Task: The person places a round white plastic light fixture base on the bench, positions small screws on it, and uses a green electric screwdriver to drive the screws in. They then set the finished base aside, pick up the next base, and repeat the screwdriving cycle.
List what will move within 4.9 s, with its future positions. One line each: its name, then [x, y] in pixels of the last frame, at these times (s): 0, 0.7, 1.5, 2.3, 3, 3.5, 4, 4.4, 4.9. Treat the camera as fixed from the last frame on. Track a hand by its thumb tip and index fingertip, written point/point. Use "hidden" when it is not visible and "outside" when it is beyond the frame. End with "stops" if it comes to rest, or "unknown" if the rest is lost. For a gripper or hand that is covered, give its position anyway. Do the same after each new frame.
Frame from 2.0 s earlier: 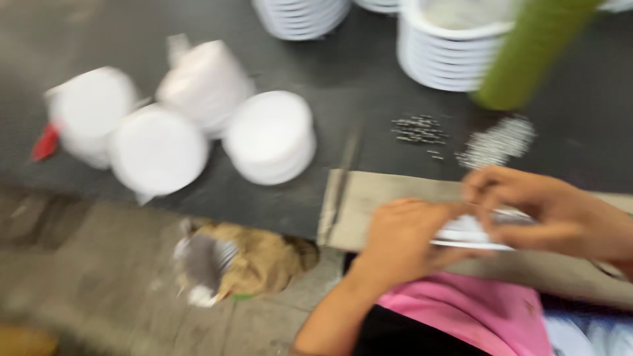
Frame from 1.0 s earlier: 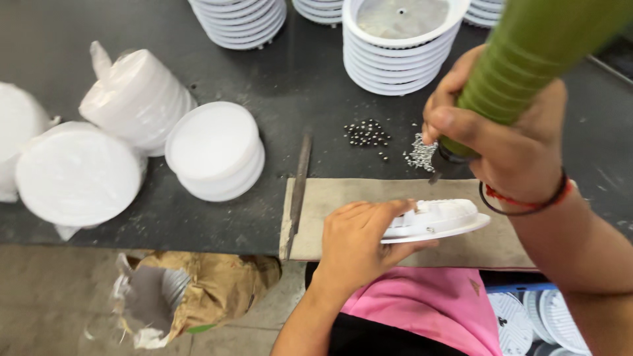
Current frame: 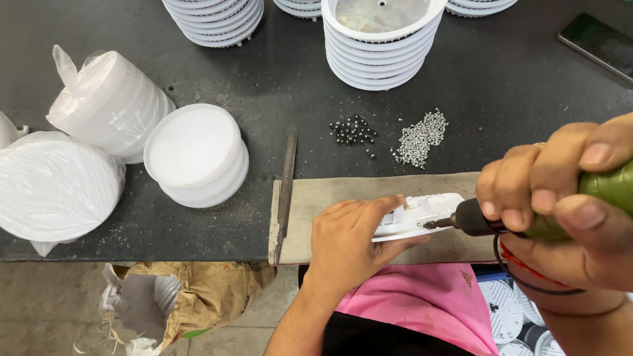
green electric screwdriver: [579, 203] [562, 177] [462, 77] stops
round white light fixture base: [413, 219] [407, 211] [390, 212] [421, 223] [414, 234] [412, 229] [410, 223] [410, 220] [396, 226]
left hand: [424, 243]/[400, 201] [419, 229]/[393, 193] [305, 241]/[316, 203] [413, 247]/[402, 207] [419, 261]/[409, 224] [418, 258]/[405, 217] [407, 249]/[400, 212] [408, 244]/[395, 205] [417, 251]/[404, 215]
right hand: [576, 205]/[589, 180] [487, 192]/[520, 151] [415, 231]/[427, 194] [499, 188]/[457, 174] [427, 151]/[425, 137] [443, 147]/[442, 140] [441, 151]/[438, 145] [444, 185]/[449, 172] [441, 251]/[435, 242]

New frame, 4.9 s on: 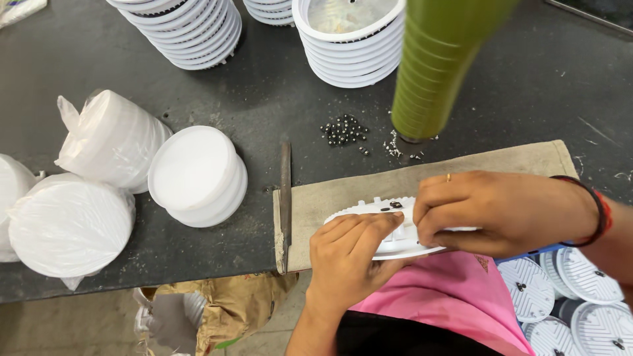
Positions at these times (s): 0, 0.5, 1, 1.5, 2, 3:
green electric screwdriver: [440, 59] [440, 59] [440, 59] [440, 59] [514, 54] [534, 118]
round white light fixture base: [391, 229] [391, 230] [389, 227] [393, 219] [407, 209] [400, 205]
small silver screw: hidden hidden hidden [412, 223] [407, 211] [408, 206]
left hand: [416, 252]/[397, 219] [416, 250]/[396, 221] [414, 248]/[391, 211] [409, 238]/[386, 201] [412, 230]/[383, 194] [414, 224]/[384, 188]
right hand: [438, 250]/[430, 243] [441, 249]/[430, 244] [434, 239]/[427, 230] [436, 216]/[421, 210] [427, 124]/[437, 99] [448, 177]/[470, 129]

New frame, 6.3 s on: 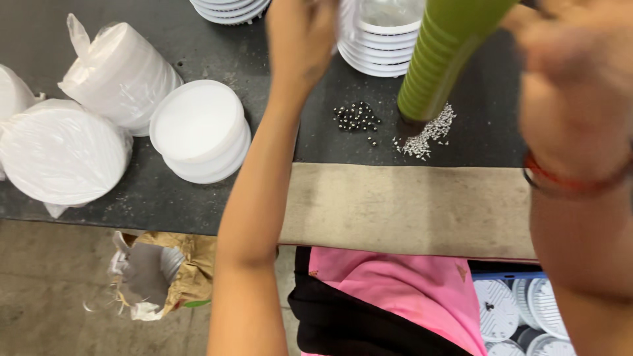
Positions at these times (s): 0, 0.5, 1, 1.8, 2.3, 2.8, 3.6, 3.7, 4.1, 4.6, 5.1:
green electric screwdriver: [445, 49] [488, 83] [488, 129] [470, 117] [472, 95] [481, 108] [348, 88] [343, 79] [342, 54] [476, 88] [477, 101]
round white light fixture base: [346, 15] [371, 211] [372, 201] stops
small black screw clip: hidden hidden hidden hidden hidden hidden hidden hidden hidden [361, 172] [372, 184]
left hand: outside/[325, 5] [386, 266]/[389, 257] [409, 297]/[413, 292] [397, 246]/[366, 188] [343, 127]/[345, 117] [330, 129]/[331, 126] [306, 137]/[306, 128] [306, 139]/[305, 130] [320, 134]/[319, 126] [357, 175]/[357, 168] [362, 191]/[370, 184]
right hand: [502, 49]/[502, 55] [410, 118]/[443, 73] [398, 162]/[423, 138] [385, 150]/[406, 131] [391, 142]/[426, 95] [397, 160]/[412, 136] [350, 153]/[368, 132] [352, 148]/[366, 123] [351, 132]/[365, 102] [397, 143]/[410, 127] [390, 144]/[405, 135]

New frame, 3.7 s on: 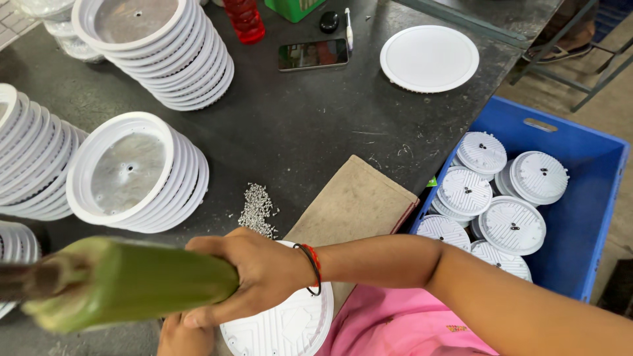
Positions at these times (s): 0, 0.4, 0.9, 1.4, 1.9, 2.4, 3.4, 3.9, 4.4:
green electric screwdriver: [139, 282] [111, 276] [224, 203] [239, 204] [246, 211] [252, 211] [236, 225] [217, 226] [225, 195]
round white light fixture base: [277, 309] [277, 309] [277, 309] [277, 309] [275, 305] [273, 305] [275, 304] [277, 302] [302, 331]
small black screw clip: hidden hidden [258, 285] [273, 284] [277, 281] [275, 282] [271, 288] [271, 288] [275, 316]
left hand: [203, 294]/[196, 288] [209, 279]/[202, 274] [259, 288]/[252, 285] [273, 297]/[272, 285] [277, 291]/[273, 284] [277, 293]/[273, 285] [259, 304]/[255, 295] [261, 302]/[252, 296] outside/[289, 354]
right hand: [198, 324]/[195, 286] [177, 324]/[173, 280] [233, 272]/[228, 254] [236, 269]/[239, 252] [239, 267]/[238, 244] [246, 269]/[241, 243] [239, 271]/[228, 228] [232, 273]/[213, 225] [237, 186]/[231, 172]

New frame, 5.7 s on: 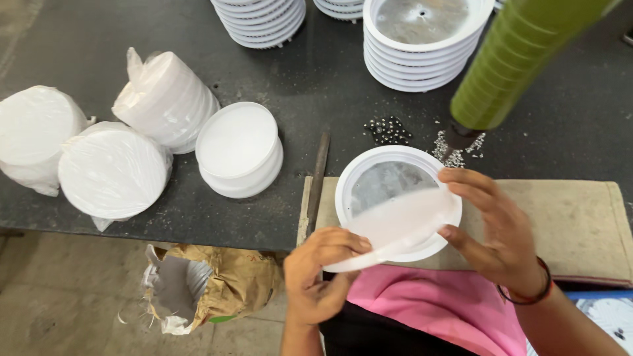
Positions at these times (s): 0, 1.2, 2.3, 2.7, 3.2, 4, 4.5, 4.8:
round white light fixture base: [398, 203] [429, 210] [429, 249] [431, 247] [432, 240] [435, 212] [437, 245] [431, 219]
translucent white diffuser disc: [391, 232] [445, 239] hidden hidden hidden hidden hidden hidden
small black screw clip: hidden hidden [405, 224] [408, 222] [406, 216] [410, 219] [412, 221] [406, 202]
left hand: [353, 262]/[354, 250] [415, 240]/[412, 215] [426, 273]/[436, 239] [437, 272]/[434, 229] [435, 262]/[428, 218] [436, 231]/[409, 198] [437, 292]/[459, 254] [446, 254]/[444, 215]
right hand: [447, 229]/[455, 194] [468, 234]/[475, 213] [452, 257]/[464, 225] [452, 256]/[467, 223] [454, 250]/[464, 214] [446, 234]/[498, 201] [464, 264]/[515, 224] [447, 239]/[513, 207]

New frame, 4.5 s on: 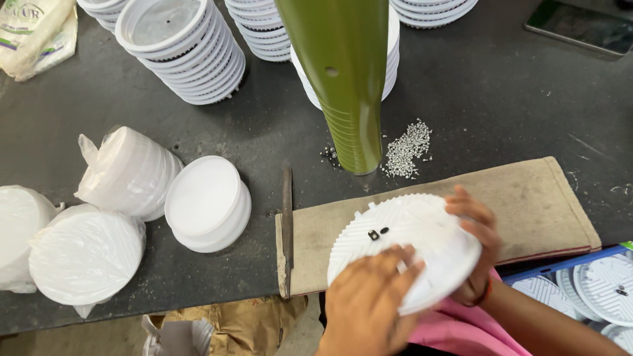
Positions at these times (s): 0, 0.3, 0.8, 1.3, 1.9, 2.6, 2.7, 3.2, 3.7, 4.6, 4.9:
round white light fixture base: [404, 252] [395, 227] [411, 233] [407, 230] [411, 231] [396, 248] [395, 249] [392, 240] [380, 231] [388, 227] [388, 225]
small black screw clip: [373, 235] [366, 218] hidden hidden hidden [367, 233] [367, 232] [366, 223] [364, 218] [360, 210] [358, 209]
left hand: [408, 300]/[416, 260] [411, 259]/[398, 224] [412, 277]/[388, 237] [400, 269]/[380, 229] [405, 274]/[382, 232] [391, 280]/[395, 253] [398, 277]/[390, 244] [388, 263]/[385, 229] [374, 248]/[358, 212] [382, 250]/[373, 212] [382, 248]/[373, 212]
right hand: [431, 265]/[462, 218] [413, 244]/[457, 202] [414, 250]/[448, 233] [415, 264]/[447, 238] [439, 241]/[445, 234] [418, 255]/[428, 213] [418, 256]/[417, 227] [414, 251]/[414, 218] [394, 236]/[393, 207] [418, 161]/[422, 155] [424, 157]/[427, 151]

